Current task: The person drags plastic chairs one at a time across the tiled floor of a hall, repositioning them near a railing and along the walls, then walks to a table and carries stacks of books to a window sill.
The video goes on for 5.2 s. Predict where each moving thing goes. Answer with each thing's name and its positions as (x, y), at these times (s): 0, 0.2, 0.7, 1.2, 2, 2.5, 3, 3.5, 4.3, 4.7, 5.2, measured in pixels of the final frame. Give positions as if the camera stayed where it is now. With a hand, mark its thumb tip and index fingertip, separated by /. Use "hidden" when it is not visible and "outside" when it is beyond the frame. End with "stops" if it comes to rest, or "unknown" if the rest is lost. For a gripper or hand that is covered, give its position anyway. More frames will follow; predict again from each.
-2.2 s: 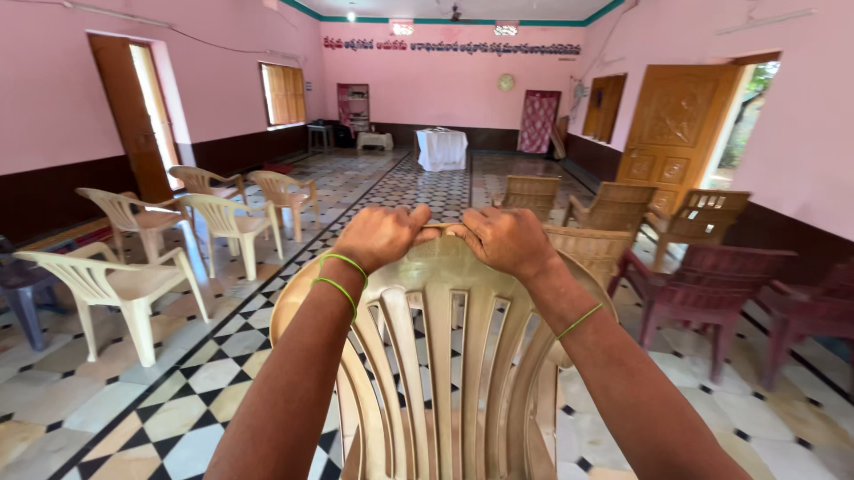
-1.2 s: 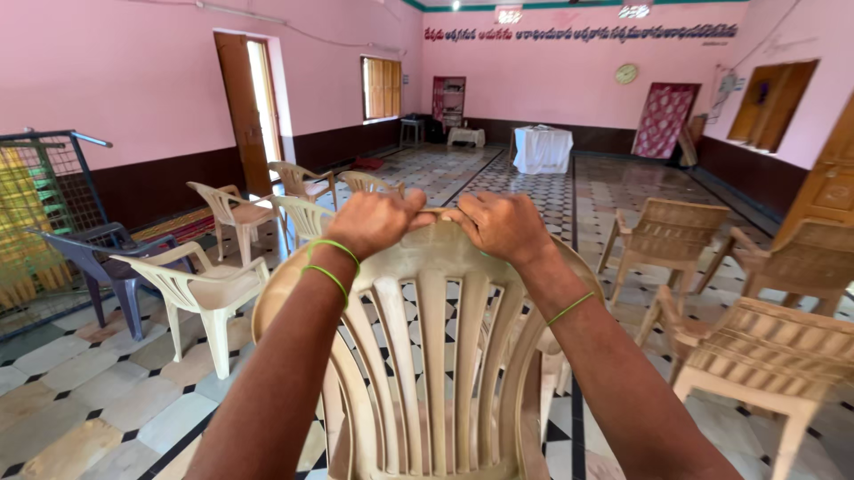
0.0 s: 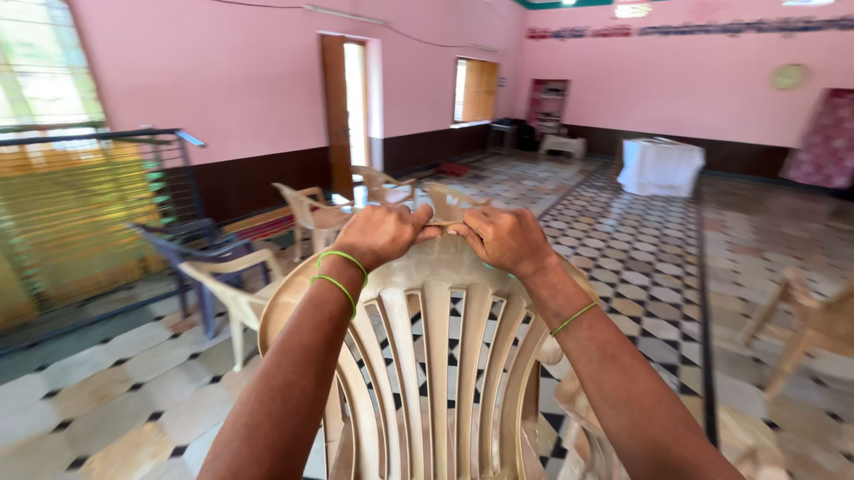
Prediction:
beige plastic armchair: (430, 367) (400, 374) (294, 417) (195, 437) (172, 411) (179, 391) (194, 381) (207, 380) (228, 391) (263, 408) (345, 459)
left hand: (436, 232)/(413, 216) (393, 238)/(369, 222) (263, 280)/(232, 258) (161, 280)/(124, 272) (153, 266)/(120, 259) (154, 260)/(126, 251) (167, 265)/(142, 256) (179, 269)/(154, 263) (218, 291)/(201, 283) (262, 306)/(243, 298) (366, 349)/(352, 334)
right hand: (451, 228)/(473, 225) (409, 233)/(432, 230) (277, 264)/(304, 254) (175, 272)/(211, 261) (165, 258)/(196, 251) (170, 253)/(199, 246) (186, 256)/(210, 249) (197, 263)/(219, 254) (233, 285)/(249, 277) (275, 302)/(295, 296) (376, 348)/(398, 346)

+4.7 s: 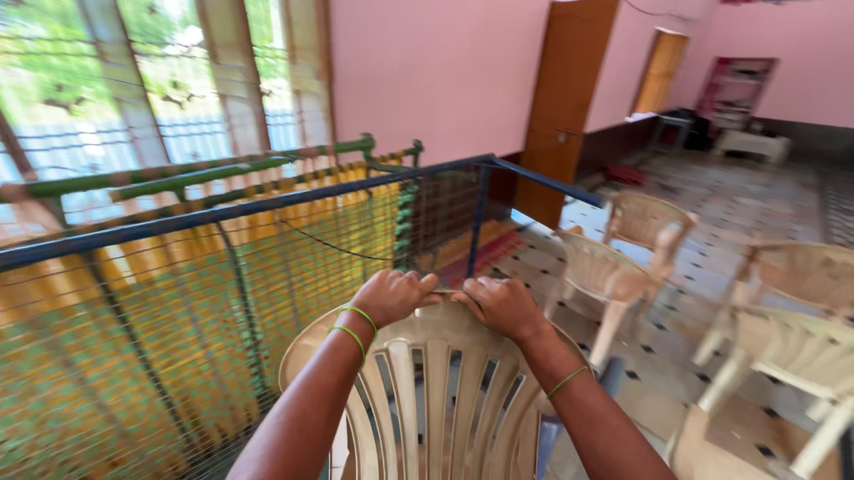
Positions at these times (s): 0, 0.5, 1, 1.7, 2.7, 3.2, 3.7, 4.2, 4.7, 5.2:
beige plastic armchair: (438, 403) (527, 469) outside outside outside outside outside outside outside outside
left hand: (437, 299)/(419, 287) (547, 364)/(528, 343) (583, 461)/(567, 432) outside outside outside outside outside outside outside
right hand: (454, 298)/(472, 294) (564, 367)/(589, 369) (608, 461)/(634, 466) outside outside outside outside outside outside outside

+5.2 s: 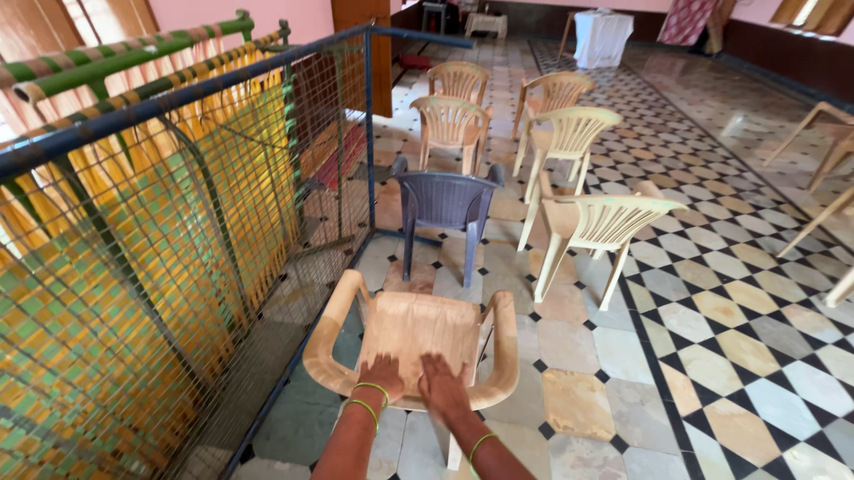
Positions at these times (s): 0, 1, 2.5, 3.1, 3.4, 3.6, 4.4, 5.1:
left hand: (398, 378)/(396, 352) (747, 314)/(729, 273) outside outside outside outside outside outside
right hand: (422, 378)/(425, 355) (779, 326)/(805, 292) outside outside outside outside outside unknown

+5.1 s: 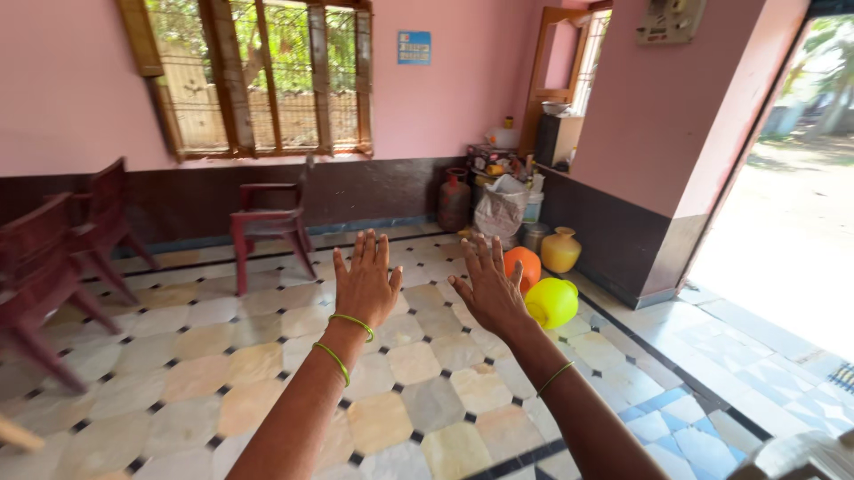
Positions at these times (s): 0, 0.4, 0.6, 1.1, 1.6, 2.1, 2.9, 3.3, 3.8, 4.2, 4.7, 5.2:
left hand: (397, 269)/(380, 236) (433, 249)/(418, 219) (444, 243)/(431, 213) (473, 232)/(467, 206) (521, 231)/(516, 206) (591, 225)/(587, 202) (723, 238)/(726, 214) outside outside outside outside unknown
right hand: (450, 279)/(466, 242) (485, 263)/(500, 227) (494, 257)/(509, 225) (524, 253)/(543, 226) (570, 252)/(594, 228) (651, 247)/(675, 225) (778, 262)/(817, 244) outside outside outside outside unknown

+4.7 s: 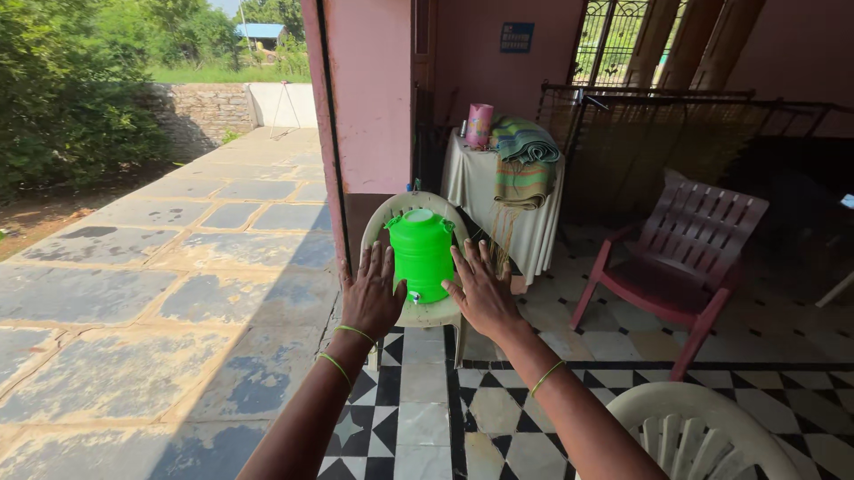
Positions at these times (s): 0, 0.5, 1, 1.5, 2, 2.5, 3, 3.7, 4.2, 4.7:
left hand: (402, 283)/(385, 247) (566, 298)/(559, 260) (698, 368)/(706, 324) outside outside unknown
right hand: (445, 284)/(456, 247) (621, 323)/(650, 289) (786, 420)/(839, 393) outside unknown

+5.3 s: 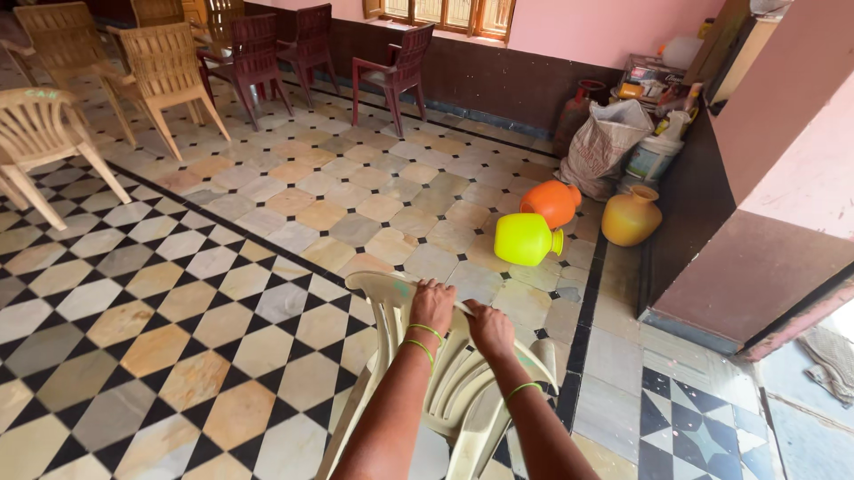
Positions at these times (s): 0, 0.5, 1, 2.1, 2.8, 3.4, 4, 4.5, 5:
cream plastic armchair: (451, 380) (472, 349) (475, 333) (437, 245) (355, 123) (224, 19) outside outside outside
left hand: (450, 295)/(449, 292) (479, 281)/(464, 273) (494, 282)/(483, 277) (455, 187)/(442, 175) (375, 60)/(359, 52) outside outside outside outside
right hand: (465, 312)/(466, 304) (505, 297)/(507, 292) (498, 287)/(505, 286) (466, 185)/(475, 183) (385, 53)/(396, 51) outside outside outside outside

